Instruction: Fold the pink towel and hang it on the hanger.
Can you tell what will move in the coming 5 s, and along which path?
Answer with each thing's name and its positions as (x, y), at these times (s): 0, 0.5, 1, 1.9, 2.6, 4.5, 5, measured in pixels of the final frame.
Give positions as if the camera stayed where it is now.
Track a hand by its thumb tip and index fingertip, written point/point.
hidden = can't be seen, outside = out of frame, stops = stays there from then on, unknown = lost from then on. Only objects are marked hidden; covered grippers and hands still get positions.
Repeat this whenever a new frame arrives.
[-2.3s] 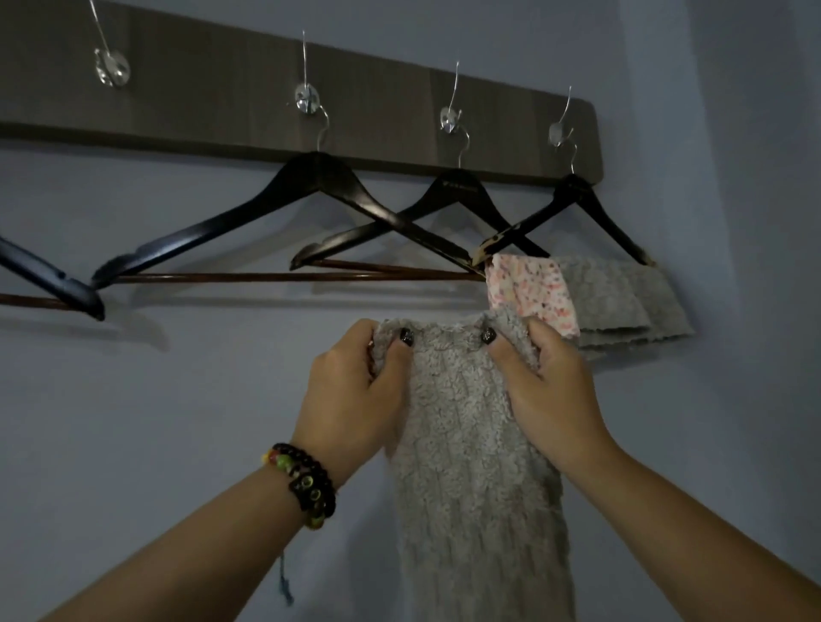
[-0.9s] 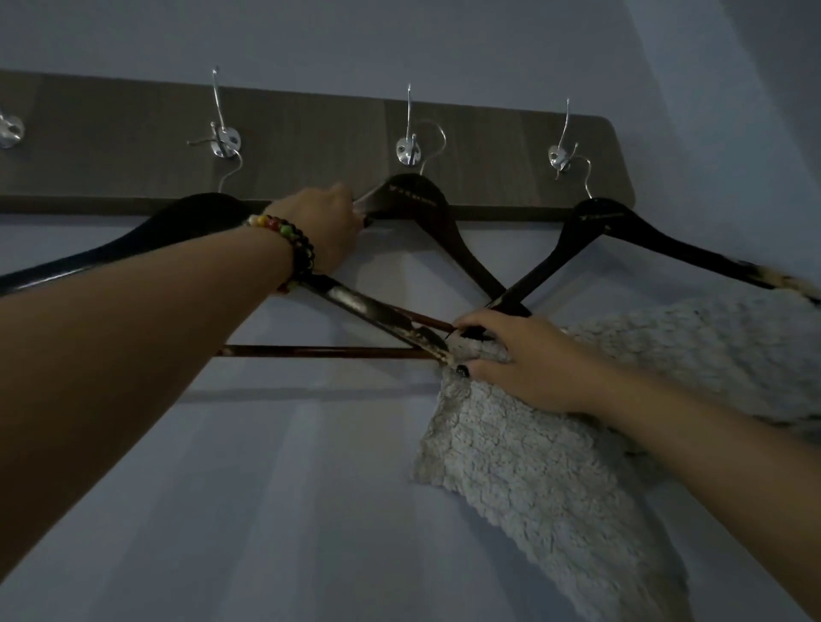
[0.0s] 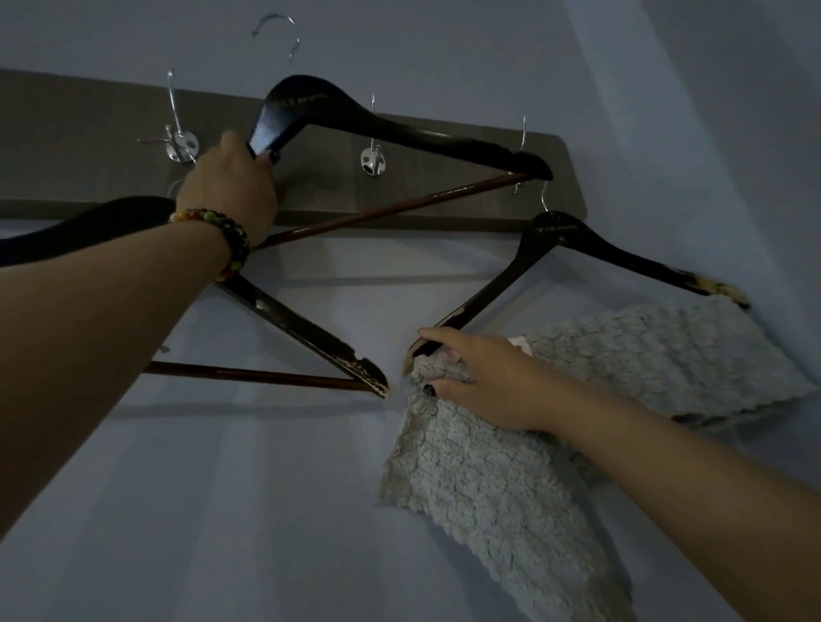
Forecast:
grey-white textured towel: (511, 500) (500, 500) (559, 503) (558, 529) (506, 363) (533, 405) (386, 420)
black wooden hanger: (305, 100) (395, 157) (504, 120) (413, 189) (388, 219) hidden (376, 229)
left hand: (264, 150)/(243, 154) (350, 188)/(333, 202) (439, 157)/(417, 154) (369, 212)/(355, 187) (349, 246)/(334, 225) (427, 330)/(426, 288) unknown
right hand: (426, 379)/(417, 322) (434, 356)/(423, 304) (475, 365)/(462, 319) (470, 386)/(490, 401) (499, 195)/(500, 227) unknown

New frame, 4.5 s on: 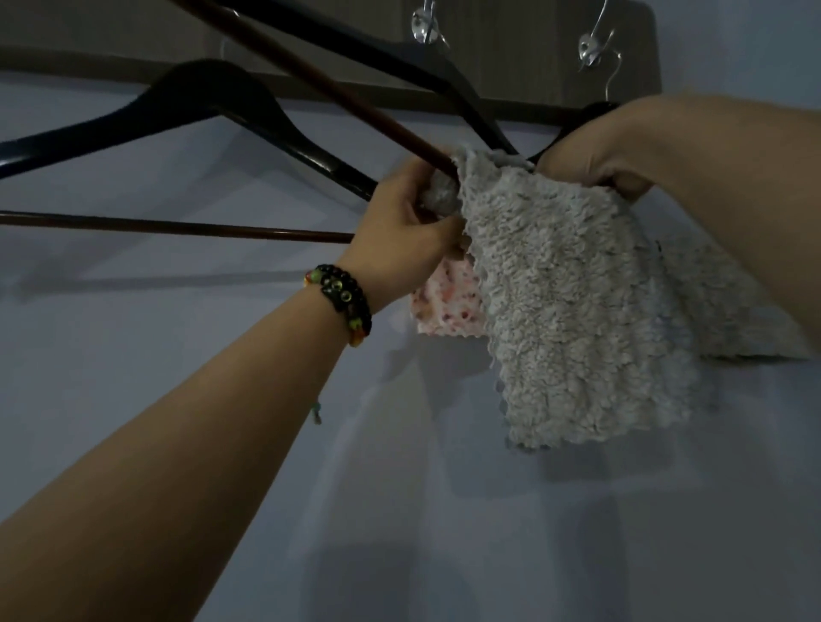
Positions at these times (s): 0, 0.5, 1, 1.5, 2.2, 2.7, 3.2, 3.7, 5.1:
grey-white textured towel: (571, 295) (423, 300) (505, 282) (484, 276) (485, 278) (492, 293) (479, 286) (513, 286) (533, 284)

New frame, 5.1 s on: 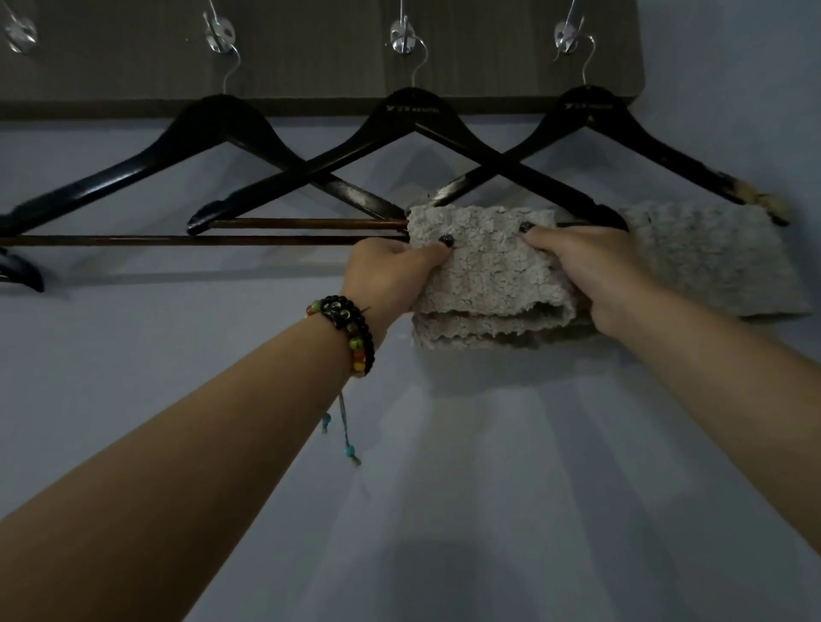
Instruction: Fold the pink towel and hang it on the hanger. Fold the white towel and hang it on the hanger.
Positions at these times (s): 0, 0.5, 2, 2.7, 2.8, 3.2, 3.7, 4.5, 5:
grey-white textured towel: (490, 267) (506, 267) (479, 325) stops
left hand: (446, 242)/(434, 267) (452, 254)/(455, 260) outside unknown
right hand: (519, 230)/(520, 241) (540, 246)/(539, 247) outside unknown

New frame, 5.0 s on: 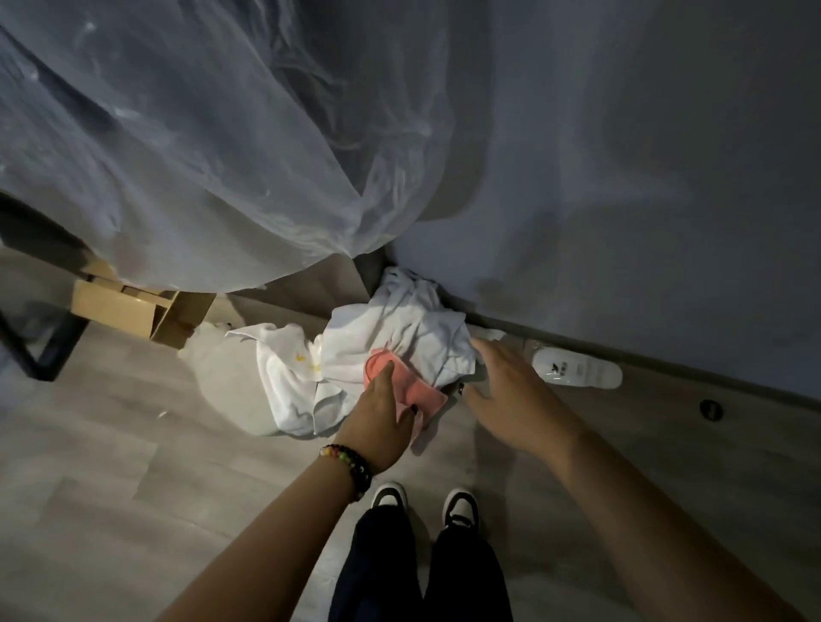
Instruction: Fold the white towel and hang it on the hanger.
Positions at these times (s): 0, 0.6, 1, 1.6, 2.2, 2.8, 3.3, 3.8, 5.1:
pink towel: (408, 389) (403, 400) (405, 402) (413, 395) (412, 474) outside hidden hidden outside
left hand: (412, 406)/(390, 355) (388, 366)/(372, 342) (400, 368)/(401, 370) (396, 347)/(402, 351) (245, 423)/(243, 383) outside unknown
right hand: (463, 380)/(469, 329) (442, 376)/(452, 344) (436, 377)/(444, 347) (420, 361)/(412, 332) unknown

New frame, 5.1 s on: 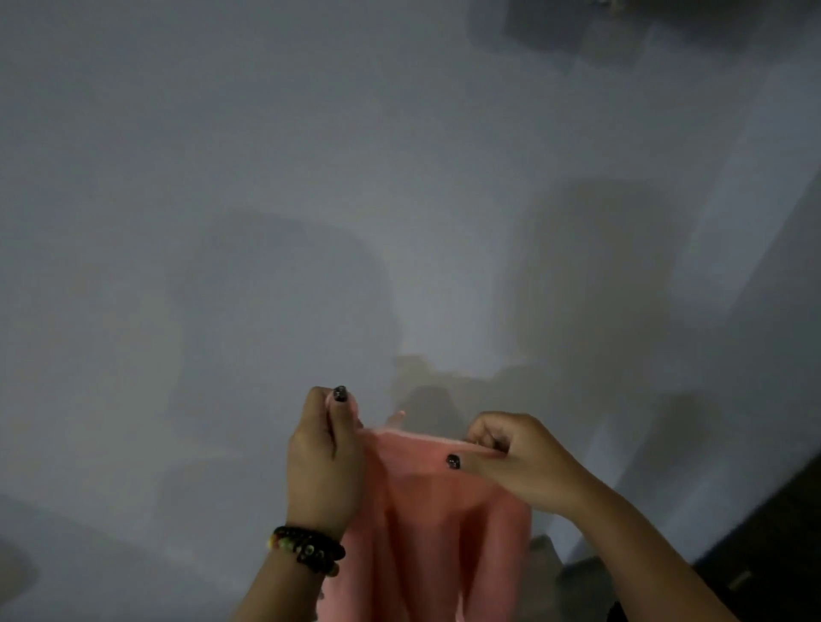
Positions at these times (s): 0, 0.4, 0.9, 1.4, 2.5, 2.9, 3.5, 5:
pink towel: (430, 526) (556, 491) (511, 510) (472, 501) (517, 470) (524, 492) (485, 460) (531, 381)
left hand: (337, 394)/(353, 417) (455, 407)/(480, 419) (398, 396)/(411, 417) (339, 428)/(361, 456) (468, 387)/(481, 386) (451, 376)/(465, 373) (442, 386)/(439, 362) (494, 376)/(474, 382)
right hand: (450, 459)/(470, 458) (505, 420)/(514, 427) (520, 436)/(526, 428) (517, 437)/(562, 450) (534, 386)/(542, 401) (493, 411)/(500, 404) (480, 361)/(482, 374) (522, 218)/(533, 227)

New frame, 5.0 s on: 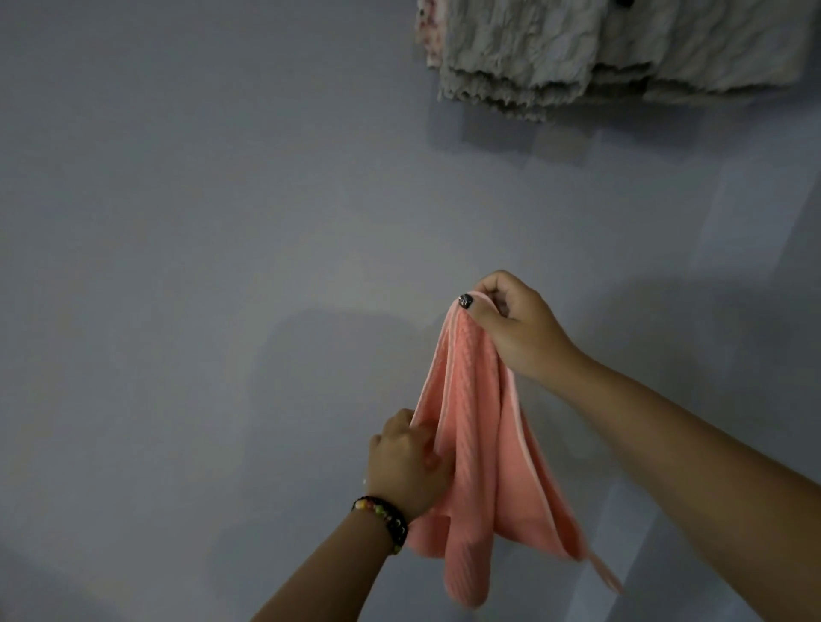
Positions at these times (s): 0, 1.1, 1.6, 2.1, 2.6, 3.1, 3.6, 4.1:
pink towel: (477, 455) (432, 419) (433, 439) (468, 469) (428, 511) (398, 468) (416, 438) (435, 449)
left hand: (448, 447)/(435, 452) (320, 342)/(324, 349) (298, 374)/(297, 364) (413, 366)/(427, 357) (416, 351)/(427, 365) (285, 304)/(295, 326) (297, 354)/(300, 379) (295, 348)/(298, 372)
right hand: (465, 297)/(473, 306) (540, 325)/(534, 315) (520, 327)/(524, 311) (422, 343)/(425, 339) (436, 416)/(443, 426) (497, 452)/(523, 466) (549, 366)/(555, 371) (553, 353)/(549, 342)

